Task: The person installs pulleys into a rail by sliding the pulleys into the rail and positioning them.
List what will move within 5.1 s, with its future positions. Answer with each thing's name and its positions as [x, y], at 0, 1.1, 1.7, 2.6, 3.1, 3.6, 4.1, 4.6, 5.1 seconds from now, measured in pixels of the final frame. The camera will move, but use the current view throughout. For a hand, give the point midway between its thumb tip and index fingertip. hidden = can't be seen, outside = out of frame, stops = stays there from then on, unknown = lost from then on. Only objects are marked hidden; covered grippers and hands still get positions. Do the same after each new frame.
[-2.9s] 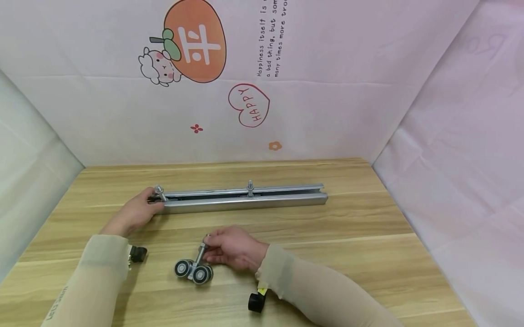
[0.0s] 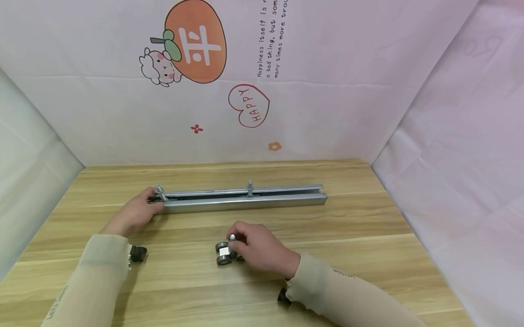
metal four-wheel pulley with bolt stem: [228, 251] [250, 246] [264, 243] [283, 240] [295, 234] [297, 233] [305, 229] [316, 223] [331, 215]
right hand: [233, 242] [255, 238] [270, 233] [290, 230] [303, 223] [304, 222] [312, 219] [325, 213] [340, 204]

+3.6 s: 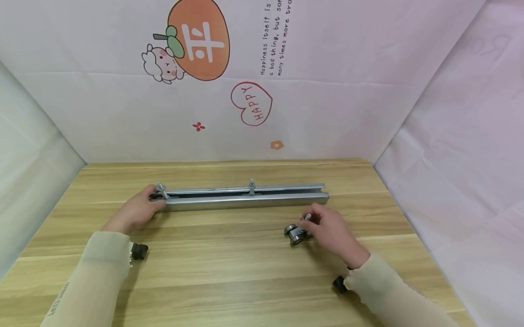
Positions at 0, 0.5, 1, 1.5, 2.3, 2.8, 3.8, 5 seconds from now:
metal four-wheel pulley with bolt stem: [299, 233] [306, 228] [318, 222] [333, 215] [355, 205] [356, 203] [351, 195] [331, 192]
right hand: [306, 221] [314, 218] [327, 213] [342, 203] [366, 191] [369, 188] [364, 182] [338, 181]

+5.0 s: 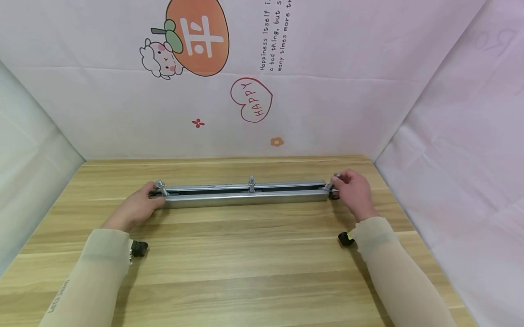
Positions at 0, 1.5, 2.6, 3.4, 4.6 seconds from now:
metal four-wheel pulley with bolt stem: [331, 189] [316, 187] stops
right hand: [338, 178] [324, 180] stops

